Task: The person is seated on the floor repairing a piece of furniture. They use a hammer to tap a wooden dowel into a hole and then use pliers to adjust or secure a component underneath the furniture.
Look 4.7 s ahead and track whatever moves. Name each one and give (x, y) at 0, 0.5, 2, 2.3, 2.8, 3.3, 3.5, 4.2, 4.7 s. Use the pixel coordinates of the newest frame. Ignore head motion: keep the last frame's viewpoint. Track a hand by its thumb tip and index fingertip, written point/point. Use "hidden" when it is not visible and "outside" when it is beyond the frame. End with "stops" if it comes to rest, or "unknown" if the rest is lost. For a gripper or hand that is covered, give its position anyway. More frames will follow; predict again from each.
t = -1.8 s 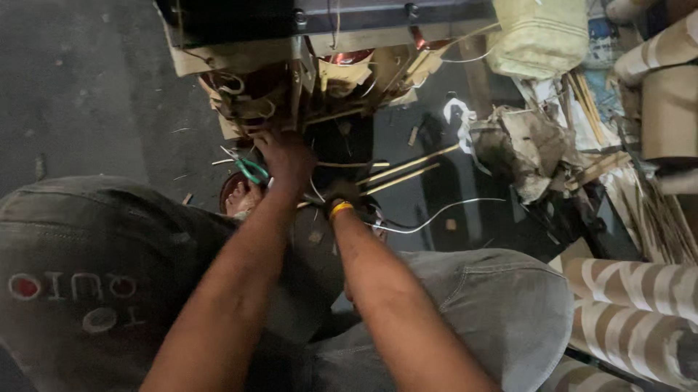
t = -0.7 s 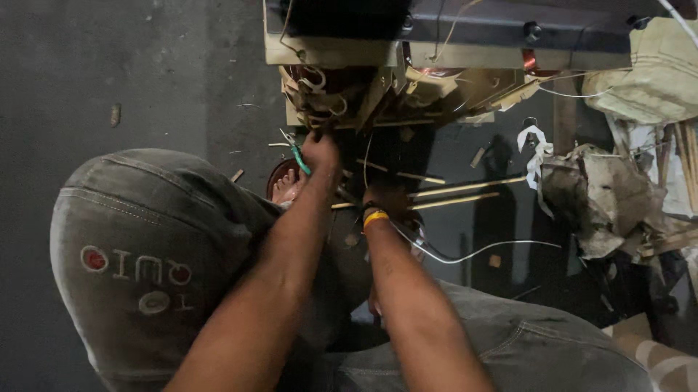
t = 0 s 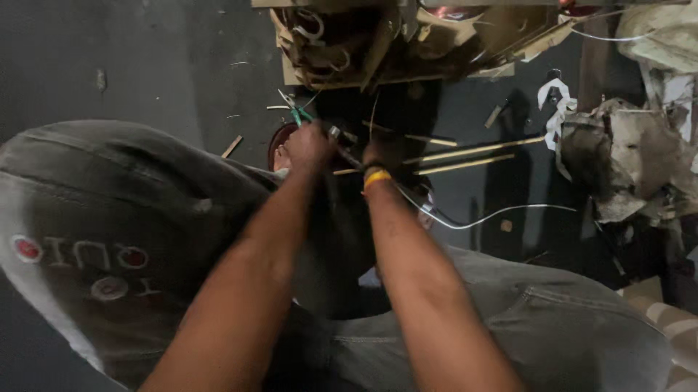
left hand: (333, 122)/(319, 116) (366, 123)/(349, 125) (343, 58)/(342, 58) (343, 45)/(335, 39) (347, 54)/(339, 39) (345, 53)/(336, 44) (344, 52)/(335, 50) (328, 42)/(316, 34) (337, 49)/(322, 43)
right hand: (371, 101)/(382, 106) (364, 127)/(382, 135) (406, 69)/(418, 66) (399, 29)/(416, 16) (398, 49)/(417, 29) (431, 12)/outside (443, 9)/outside outside (402, 59)/(416, 64)

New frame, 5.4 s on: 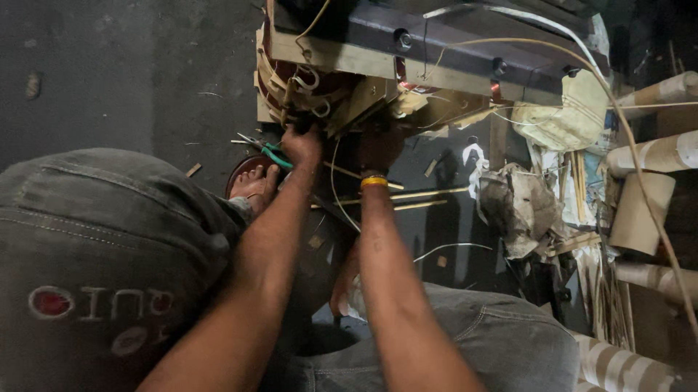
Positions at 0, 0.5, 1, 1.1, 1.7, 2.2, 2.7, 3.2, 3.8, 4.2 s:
left hand: (318, 108)/(306, 100) (316, 102)/(304, 95) (300, 104)/(303, 101) (300, 105)/(303, 105) (307, 117)/(308, 120) (307, 114)/(307, 103) (306, 115)/(308, 106) stops
right hand: (369, 97)/(387, 88) (361, 87)/(373, 84) (329, 132)/(336, 119) (317, 135)/(325, 119) (307, 107)/(312, 112) (307, 113)/(305, 119) (308, 118)/(307, 116) (313, 108)/(307, 115) (308, 121)/(308, 112) (312, 117)/(310, 114)

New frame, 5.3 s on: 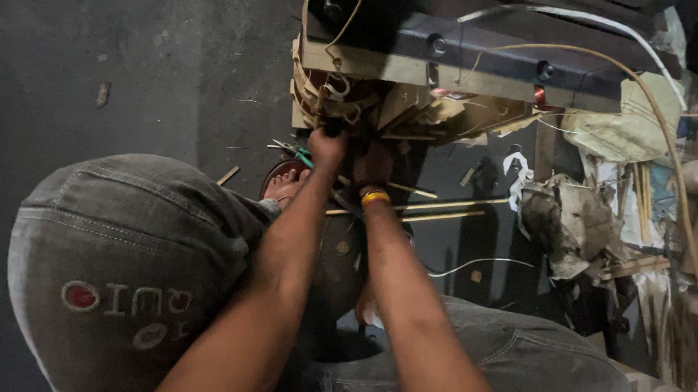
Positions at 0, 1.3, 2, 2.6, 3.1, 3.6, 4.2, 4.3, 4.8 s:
left hand: (351, 114)/(339, 111) (354, 120)/(342, 116) (328, 133)/(319, 132) (351, 115)/(341, 116) (343, 131)/(343, 116) (353, 126)/(349, 114) (346, 132)/(342, 120) stops
right hand: (354, 128)/(364, 125) (354, 129)/(368, 130) (365, 120)/(377, 133) (360, 126)/(370, 125) (360, 125)/(370, 130) (357, 123)/(365, 132) (360, 128)/(369, 129) (361, 127)/(370, 130) (353, 126)/(363, 128)

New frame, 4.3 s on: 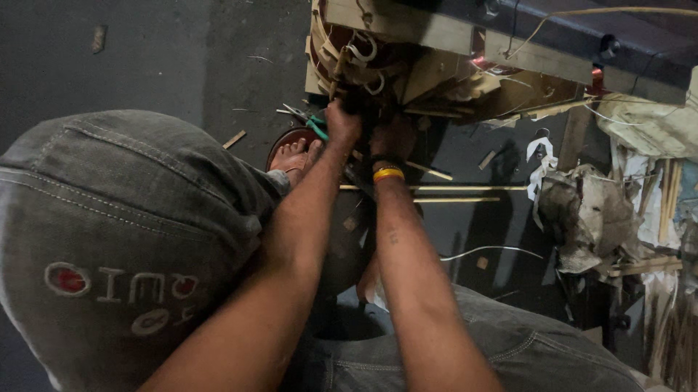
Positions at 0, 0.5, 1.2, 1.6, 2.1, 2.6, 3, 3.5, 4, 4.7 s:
left hand: (364, 95)/(361, 80) (366, 94)/(363, 78) (369, 94)/(360, 85) (364, 91)/(355, 81) (363, 97)/(369, 86) (360, 96)/(360, 82) (361, 90)/(363, 83) (336, 104)/(317, 103) (355, 152)/(338, 150) (405, 157)/(395, 133)
right hand: (382, 89)/(391, 94) (374, 86)/(384, 90) (380, 84)/(393, 88) (381, 82)/(396, 78) (384, 73)/(392, 85) (380, 74)/(388, 84) (376, 89)/(393, 87) (383, 126)/(394, 153) (349, 179)/(357, 182) (395, 193)/(402, 188)

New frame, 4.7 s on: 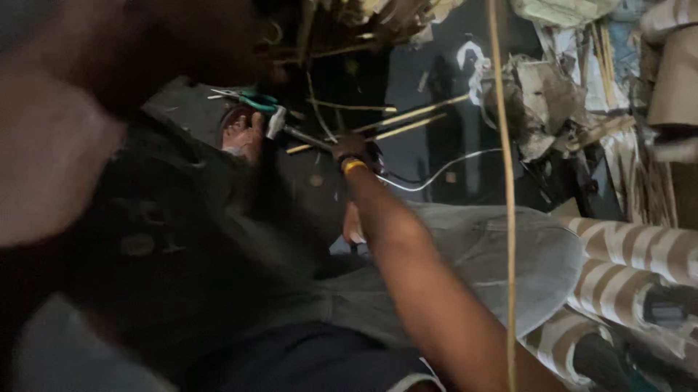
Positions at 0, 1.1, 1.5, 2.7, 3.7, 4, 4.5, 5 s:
white insulated wire: (410, 188) (348, 51) (262, 90) (356, 78) (356, 23) (364, 31) (357, 15) (388, 24)
knife with a dark handle: hidden (413, 55) (400, 109) (402, 64) (386, 92) (381, 89) (394, 96) (380, 85)
left hand: (280, 70)/(270, 55) (249, 68)/(269, 48) (90, 64)/(104, 78) (360, 101)/(369, 80) (347, 43)/(349, 41) (349, 51)/(350, 46) (340, 46)/(341, 35) (355, 52)/(355, 48)
right hand: (330, 132)/(336, 127) (390, 94)/(382, 89) (381, 131)/(383, 134) (378, 96)/(370, 94) (381, 49)/(366, 57) (374, 58)/(353, 49) (383, 41)/(353, 45) (384, 50)/(366, 63)

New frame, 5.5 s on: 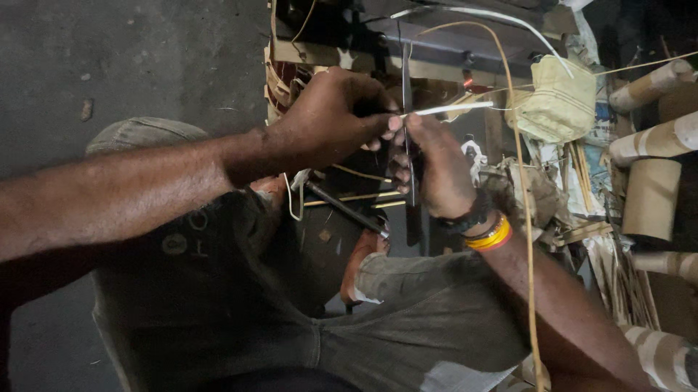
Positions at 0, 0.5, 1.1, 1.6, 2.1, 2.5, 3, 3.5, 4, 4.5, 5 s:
white insulated wire: (408, 114) (400, 148) (430, 158) (335, 109) (363, 111) (365, 119) (380, 213) (231, 131) (182, 250) (244, 140) (244, 140)
knife with a dark handle: (411, 147) (422, 175) (431, 177) (422, 197) (387, 203) (392, 202) (391, 214) (369, 222) hidden hidden hidden
left hand: (398, 121)/(392, 121) (401, 158)/(406, 146) (398, 167)/(403, 149) (319, 105)/(300, 100) (343, 127)/(342, 116) (342, 137)/(341, 128) (341, 200)/(332, 183) (239, 93)/(246, 115) (227, 131)/(221, 115) (187, 96)/(196, 97) (481, 102)/(548, 53)
right hand: (417, 115)/(397, 139) (434, 147)/(426, 185) (434, 203)/(409, 184) (387, 218)/(422, 208) (377, 195)/(390, 216) (382, 192)/(396, 220) (367, 264)/(370, 251) (363, 245)/(360, 233) (269, 221)/(281, 226) (346, 154)/(364, 148) (466, 75)/(507, 37)

